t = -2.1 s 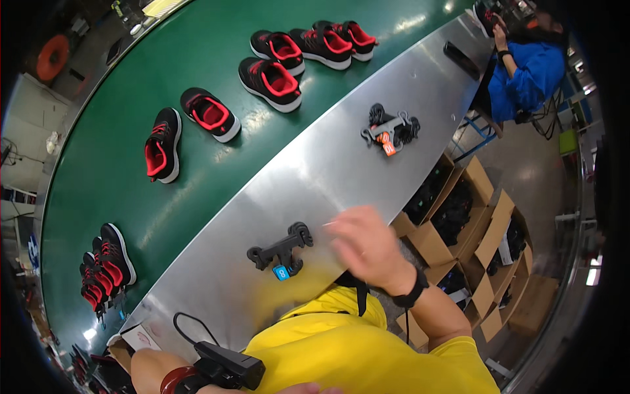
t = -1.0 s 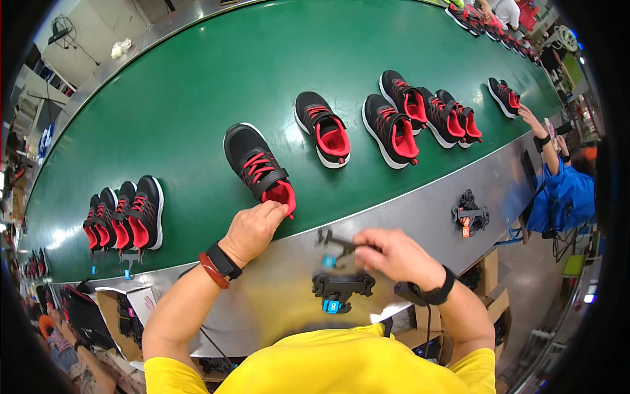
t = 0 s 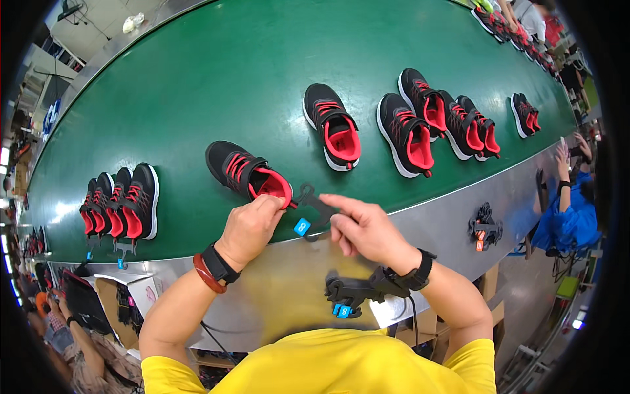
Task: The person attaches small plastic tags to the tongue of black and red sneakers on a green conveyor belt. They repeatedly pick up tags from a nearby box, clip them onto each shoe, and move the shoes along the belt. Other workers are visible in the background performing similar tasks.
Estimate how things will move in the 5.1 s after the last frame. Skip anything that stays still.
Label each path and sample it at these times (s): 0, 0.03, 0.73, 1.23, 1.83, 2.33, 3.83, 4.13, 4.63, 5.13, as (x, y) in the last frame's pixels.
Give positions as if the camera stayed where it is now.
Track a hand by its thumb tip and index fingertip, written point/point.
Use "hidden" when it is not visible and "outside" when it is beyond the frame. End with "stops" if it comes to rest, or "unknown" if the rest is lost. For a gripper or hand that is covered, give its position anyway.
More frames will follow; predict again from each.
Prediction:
black and red sneaker: (246, 172) (246, 173) (272, 155) (268, 155) stops
black and red sneaker: (332, 126) (332, 126) (332, 126) (334, 132) (314, 130) (308, 138) stops
black and red sneaker: (405, 135) (405, 135) (405, 135) (405, 135) (405, 135) (405, 135) (375, 141) (377, 128) (364, 136) (362, 136)
black and red sneaker: (422, 100) (422, 100) (422, 100) (422, 100) (422, 100) (422, 100) (422, 100) (422, 100) (419, 106) (419, 123)
black plastic hanger with blue tag: (315, 210) (316, 208) (315, 226) (306, 196) (295, 196) hidden (307, 201) stops
black plastic hanger with blue tag: hidden hidden hidden hidden hidden hidden (416, 199) (407, 205) (396, 175) (399, 174)
left hand: (283, 211)/(281, 203) (284, 211)/(282, 203) (290, 216)/(301, 196) (281, 208)/(298, 186) (276, 204)/(290, 188) (322, 209)/(335, 199) (392, 188)/(394, 179) (382, 178)/(394, 160) (369, 187)/(382, 170) (371, 186)/(378, 175)
right hand: (334, 221)/(320, 200) (334, 221)/(320, 200) (334, 197)/(325, 183) (344, 181)/(348, 168) (324, 178)/(317, 161) (395, 269)/(390, 251) (422, 206)/(413, 190) (415, 203)/(400, 192) (434, 142)/(425, 128) (418, 170)/(421, 159)

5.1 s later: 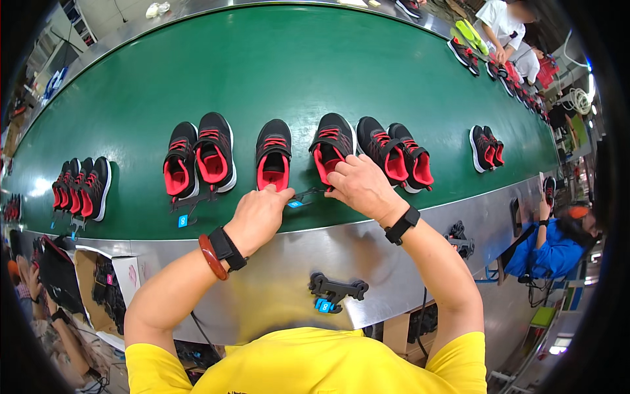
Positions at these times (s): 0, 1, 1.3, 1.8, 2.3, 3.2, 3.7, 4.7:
black and red sneaker: (274, 156) (270, 154) (267, 144) (271, 150) stops
black and red sneaker: (333, 147) (340, 144) (310, 145) (307, 150) stops
black and red sneaker: (382, 150) (382, 150) (382, 150) (382, 150) (374, 148) (362, 161) (360, 156) (350, 163)
black plastic hanger with blue tag: (305, 196) (301, 197) (292, 197) (306, 194) (285, 200) stops
black plastic hanger with blue tag: hidden hidden hidden hidden hidden (379, 218) (371, 219) (375, 203)
left hand: (277, 204)/(288, 194) (283, 202)/(292, 193) (279, 201)/(285, 186) (295, 209)/(313, 196) (385, 182)/(387, 175) (363, 204)/(367, 200) (358, 202)/(374, 186) (352, 209)/(360, 201)
right hand: (331, 195)/(335, 183) (323, 185)/(327, 183) (320, 183)/(318, 174) (370, 261)/(366, 244) (364, 288)/(366, 276) (391, 222)/(386, 212) (382, 219)/(371, 216) (395, 203)/(398, 194)

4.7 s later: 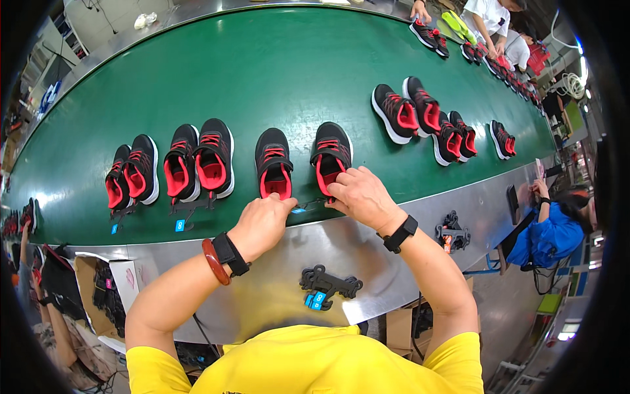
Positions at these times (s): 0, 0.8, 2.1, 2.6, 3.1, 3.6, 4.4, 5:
black and red sneaker: (274, 164) (264, 156) stops
black and red sneaker: (332, 157) (308, 152) stops
black and red sneaker: (394, 113) (394, 113) (359, 131) (343, 131) (347, 135) (337, 137) (339, 139) (328, 132)
black and red sneaker: (421, 105) (421, 105) (421, 105) (421, 105) (421, 105) (408, 128) (406, 139) (376, 134)
black plastic hanger with blue tag: hidden hidden (399, 185) (387, 190) (385, 189) (374, 171) (380, 171) (389, 170)
left hand: (281, 213)/(292, 204) (261, 215)/(283, 190) (354, 172)/(358, 168) (353, 165)/(355, 159) (353, 179)/(368, 170) (340, 176)/(350, 167) (351, 176)/(356, 170) (351, 163)/(364, 153)
right hand: (332, 204)/(334, 194) (321, 199)/(316, 172) (389, 193)/(384, 184) (375, 191)/(366, 182) (380, 173)/(380, 167) (396, 155)/(397, 148) (386, 174)/(391, 166) (395, 214)/(392, 199)

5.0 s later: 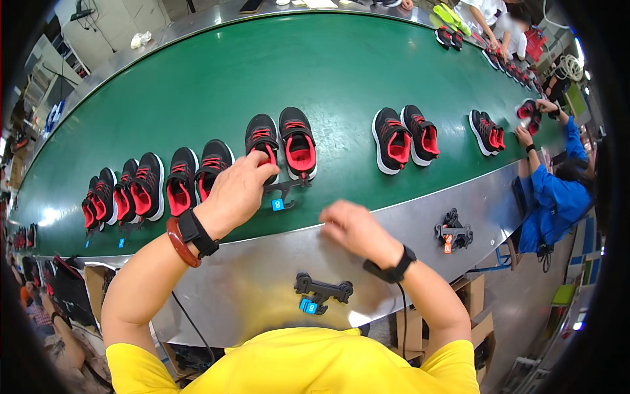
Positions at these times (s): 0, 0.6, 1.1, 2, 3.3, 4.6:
black and red sneaker: (262, 146) (231, 154) stops
black and red sneaker: (391, 140) (386, 139) (365, 146) (345, 144) (329, 149) (312, 139)
black and red sneaker: (419, 134) (419, 134) (419, 134) (410, 133) (393, 156) (351, 147)
black plastic hanger with blue tag: hidden hidden (386, 205) (365, 185) (353, 186) (325, 188)
left hand: (259, 181)/(275, 168) (376, 164)/(384, 156) (359, 187)/(365, 182) (340, 187)/(348, 181) (328, 189)/(334, 185) (306, 183)/(316, 175)
right hand: (327, 231)/(321, 215) (323, 291)/(327, 279) (390, 214)/(387, 202) (409, 162)/(415, 146) (367, 190)/(375, 182) (342, 180)/(344, 171)

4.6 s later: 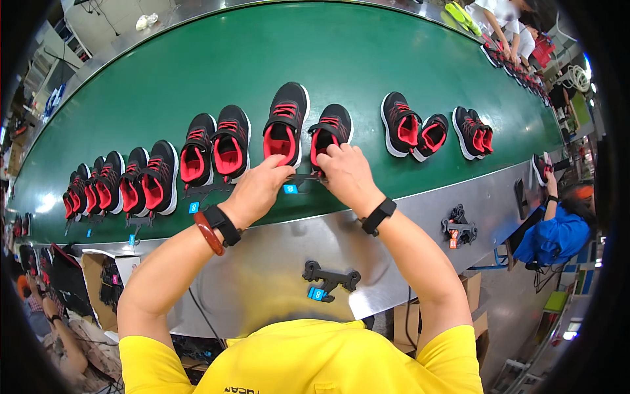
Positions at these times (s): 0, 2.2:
black and red sneaker: (285, 126) (254, 136)
black and red sneaker: (331, 136) (283, 144)
black and red sneaker: (400, 124) (326, 140)
black plastic hanger with blue tag: (300, 180) (253, 185)
left hand: (279, 175)/(290, 167) (341, 183)/(343, 180)
right hand: (321, 172)/(323, 162) (369, 213)/(365, 194)

